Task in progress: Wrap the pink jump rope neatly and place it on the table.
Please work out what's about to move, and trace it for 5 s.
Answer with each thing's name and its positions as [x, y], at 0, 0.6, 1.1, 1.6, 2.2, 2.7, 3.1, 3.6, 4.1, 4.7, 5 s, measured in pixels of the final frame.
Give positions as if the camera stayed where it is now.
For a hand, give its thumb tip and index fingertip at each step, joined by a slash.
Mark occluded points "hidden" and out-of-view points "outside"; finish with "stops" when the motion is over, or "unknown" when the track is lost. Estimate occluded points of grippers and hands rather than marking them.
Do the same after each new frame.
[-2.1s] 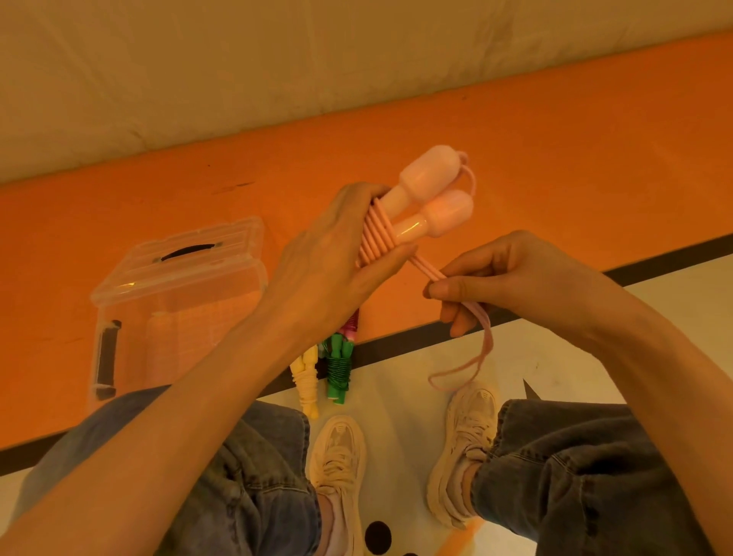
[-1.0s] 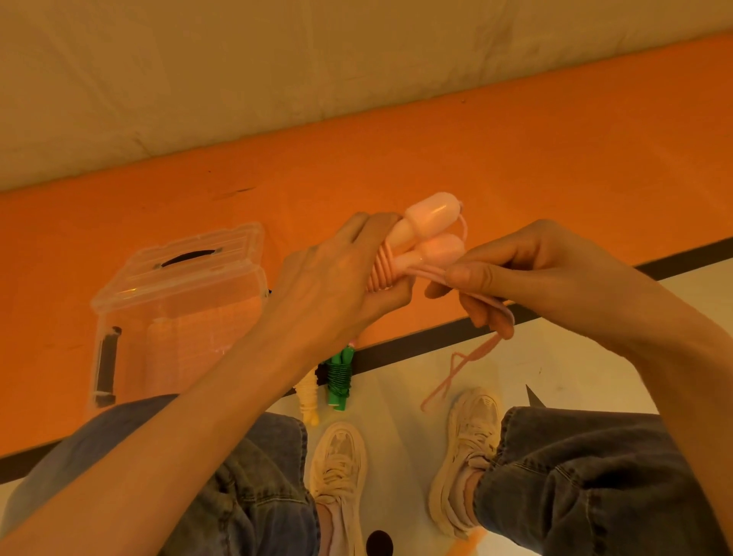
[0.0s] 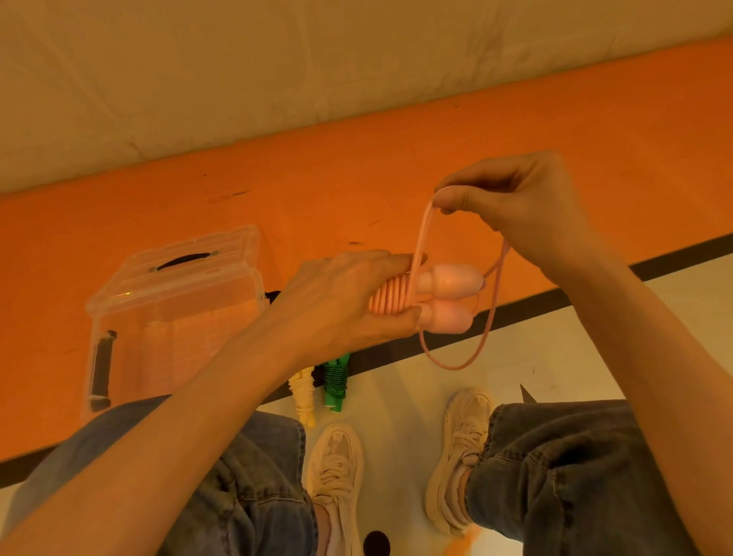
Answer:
light pink jump rope: [399, 295] [400, 271] [382, 248] [367, 236] [372, 246] [382, 256] [379, 274] [391, 284] [402, 285] [379, 244] [371, 241]
left hand: [433, 309]/[429, 263] [432, 303]/[424, 231] [420, 271]/[397, 217] [413, 255]/[391, 201] [410, 270]/[392, 213] [410, 279]/[385, 213] [408, 295]/[396, 248] [429, 298]/[403, 269] [442, 311]/[437, 232] [424, 267]/[394, 210] [417, 255]/[388, 217]
right hand: [438, 194]/[434, 186] [448, 222]/[436, 220] [447, 255]/[441, 264] [425, 286]/[419, 290] [428, 268]/[428, 292] [412, 278]/[408, 297] [448, 274]/[431, 258] [444, 185]/[427, 182] [446, 199]/[442, 194] [448, 243]/[444, 253] [432, 284]/[425, 287]

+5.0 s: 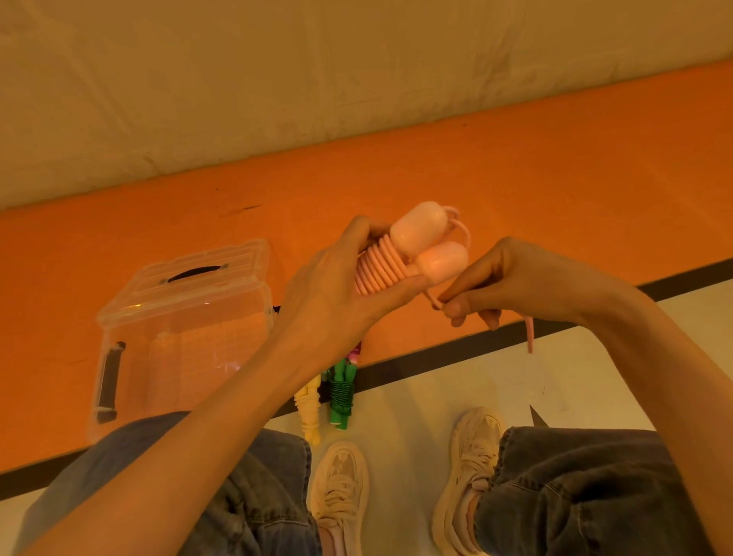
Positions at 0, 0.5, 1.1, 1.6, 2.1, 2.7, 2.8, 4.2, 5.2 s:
light pink jump rope: [385, 263] [377, 262] [381, 262] [389, 267] [392, 282] [393, 293] [391, 291] [415, 321] [396, 254]
left hand: [431, 278]/[402, 240] [421, 279]/[379, 239] [424, 293]/[384, 240] [432, 288]/[386, 240] [439, 312]/[392, 261] [431, 307]/[398, 275] [426, 302]/[395, 274] [456, 348]/[435, 301] [446, 286]/[416, 213]
right hand: [444, 306]/[438, 309] [438, 318]/[431, 322] [444, 261]/[436, 283] [438, 289]/[426, 292] [482, 280]/[456, 260] [477, 266]/[461, 237] [488, 267]/[474, 246] [453, 225]/[433, 218] [460, 223]/[454, 228]

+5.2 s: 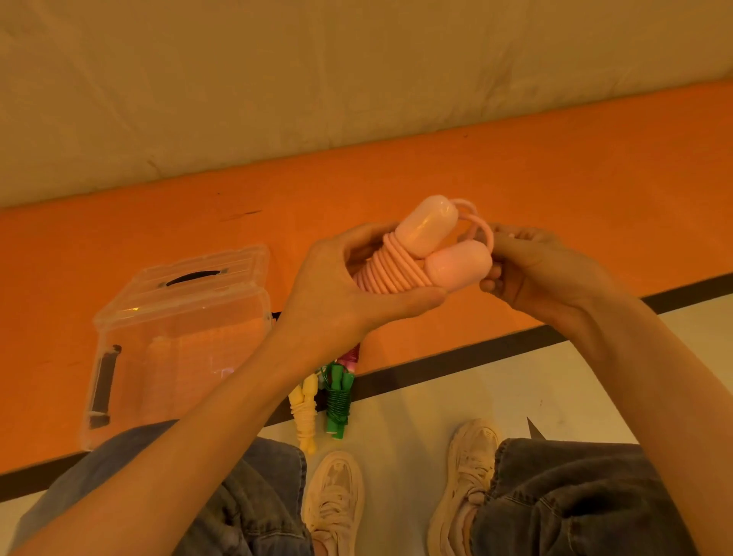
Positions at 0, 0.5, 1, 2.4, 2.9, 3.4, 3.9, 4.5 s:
light pink jump rope: [399, 266] [394, 269] [373, 260] [397, 278] [397, 276] [395, 272] [410, 285] [406, 275]
left hand: [449, 300]/[420, 226] [414, 247]/[429, 266] [371, 211]/[443, 247] [395, 232]/[455, 270] [396, 228]/[458, 266] [392, 226]/[443, 259] [412, 243]/[446, 283] [409, 234]/[444, 275]
right hand: [463, 237]/[456, 242] [504, 197]/[480, 171] [494, 186]/[462, 211] [476, 215]/[471, 208] [465, 212]/[462, 175] [460, 227]/[445, 219] [453, 233]/[452, 233] [455, 232]/[450, 214]

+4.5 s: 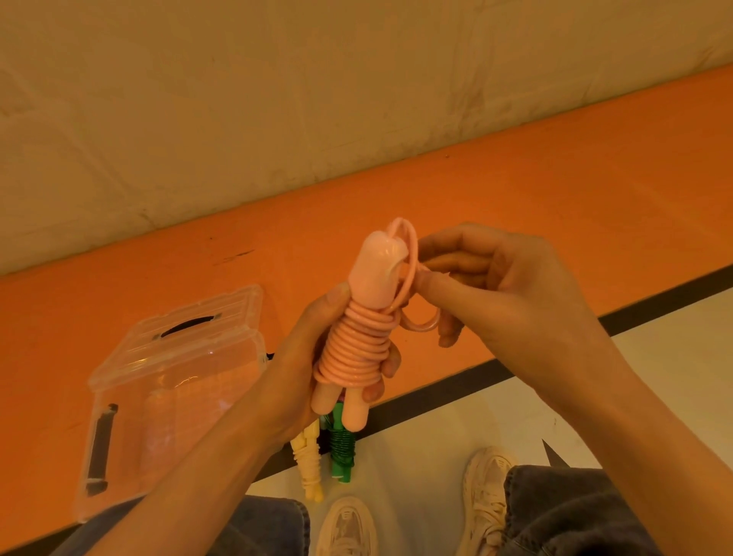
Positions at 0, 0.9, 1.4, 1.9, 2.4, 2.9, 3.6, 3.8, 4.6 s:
light pink jump rope: [364, 327] [376, 332] [368, 314] [365, 307] [392, 311] [393, 314] [389, 304] [366, 277] [329, 307]
left hand: [357, 288]/[406, 321] [369, 295]/[423, 324] [357, 278]/[411, 299] [371, 274]/[392, 297] [443, 349]/[414, 276] [438, 344]/[408, 268] [431, 326]/[401, 271] [386, 283]/[368, 243] [331, 305]/[320, 263]
right hand: [410, 276]/[404, 258] [429, 287]/[443, 306] [414, 276]/[418, 252] [408, 232]/[406, 250] [514, 218]/[521, 226] [471, 226]/[449, 220] [463, 218]/[440, 218] [413, 262]/[405, 238] [352, 287]/[352, 253]

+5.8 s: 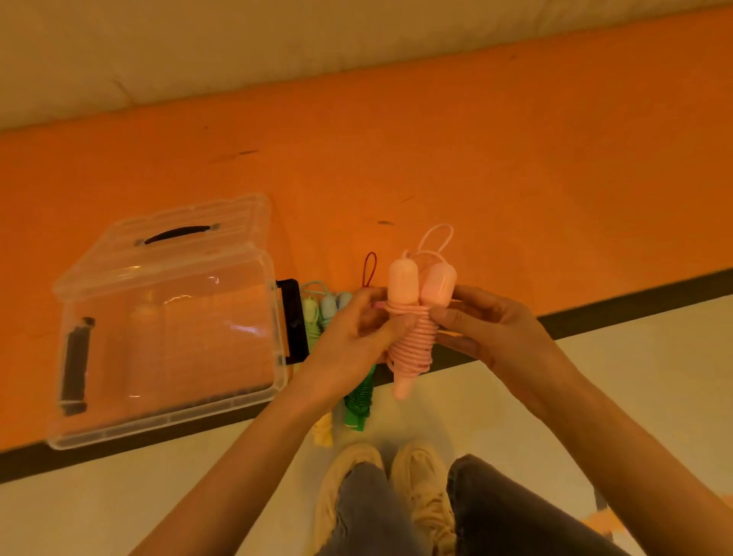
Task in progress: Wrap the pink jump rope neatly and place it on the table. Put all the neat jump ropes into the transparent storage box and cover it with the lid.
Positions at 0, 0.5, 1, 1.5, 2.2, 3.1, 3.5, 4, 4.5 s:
light pink jump rope: [412, 323] [399, 351] [406, 353] [401, 363] [414, 371] [365, 348] [321, 331] [304, 322] [270, 306]
dark green jump rope: [359, 399] [359, 399] [359, 399] [365, 381] [371, 396] [271, 368] [238, 354] [233, 371] [248, 384]
left hand: [415, 318]/[405, 296] [382, 352]/[390, 328] [375, 374]/[336, 342] [370, 361]/[349, 341] [346, 368]/[332, 370] [222, 352]/[228, 346] [183, 354]/[192, 347] [179, 365]/[180, 357] [213, 384]/[204, 392]
right hand: [436, 313]/[431, 287] [400, 341]/[401, 320] [404, 345]/[408, 325] [398, 356]/[402, 334] [409, 365]/[413, 340] [354, 342]/[356, 313] [310, 327]/[308, 302] [292, 317]/[291, 298] [258, 303]/[261, 288]

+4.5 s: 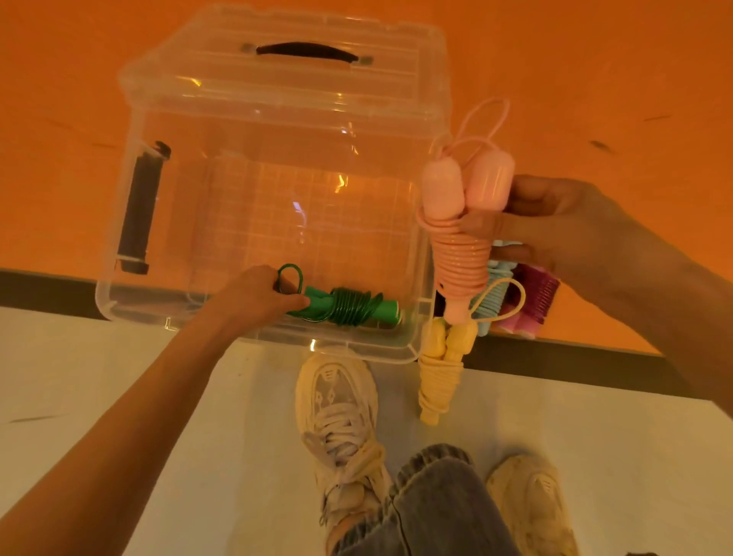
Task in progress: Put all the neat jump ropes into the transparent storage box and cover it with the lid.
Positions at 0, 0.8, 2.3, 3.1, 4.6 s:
light pink jump rope: [462, 233] [346, 252] [343, 265] stops
dark green jump rope: [345, 307] [350, 310] [321, 308] stops
yellow jump rope: [442, 370] [442, 370] [442, 370] [459, 396] [645, 308]
magenta jump rope: [530, 296] [530, 296] [530, 296] [530, 296] [562, 262]
left hand: [309, 297]/[293, 301] [326, 290]/[345, 274] [488, 262]/[495, 220] [529, 311]/[534, 268] [578, 278]/[547, 226]
right hand: [470, 227]/[457, 197] [332, 252]/[330, 206] [497, 324]/[498, 294] [443, 371]/[461, 374] [628, 312]/[618, 288]

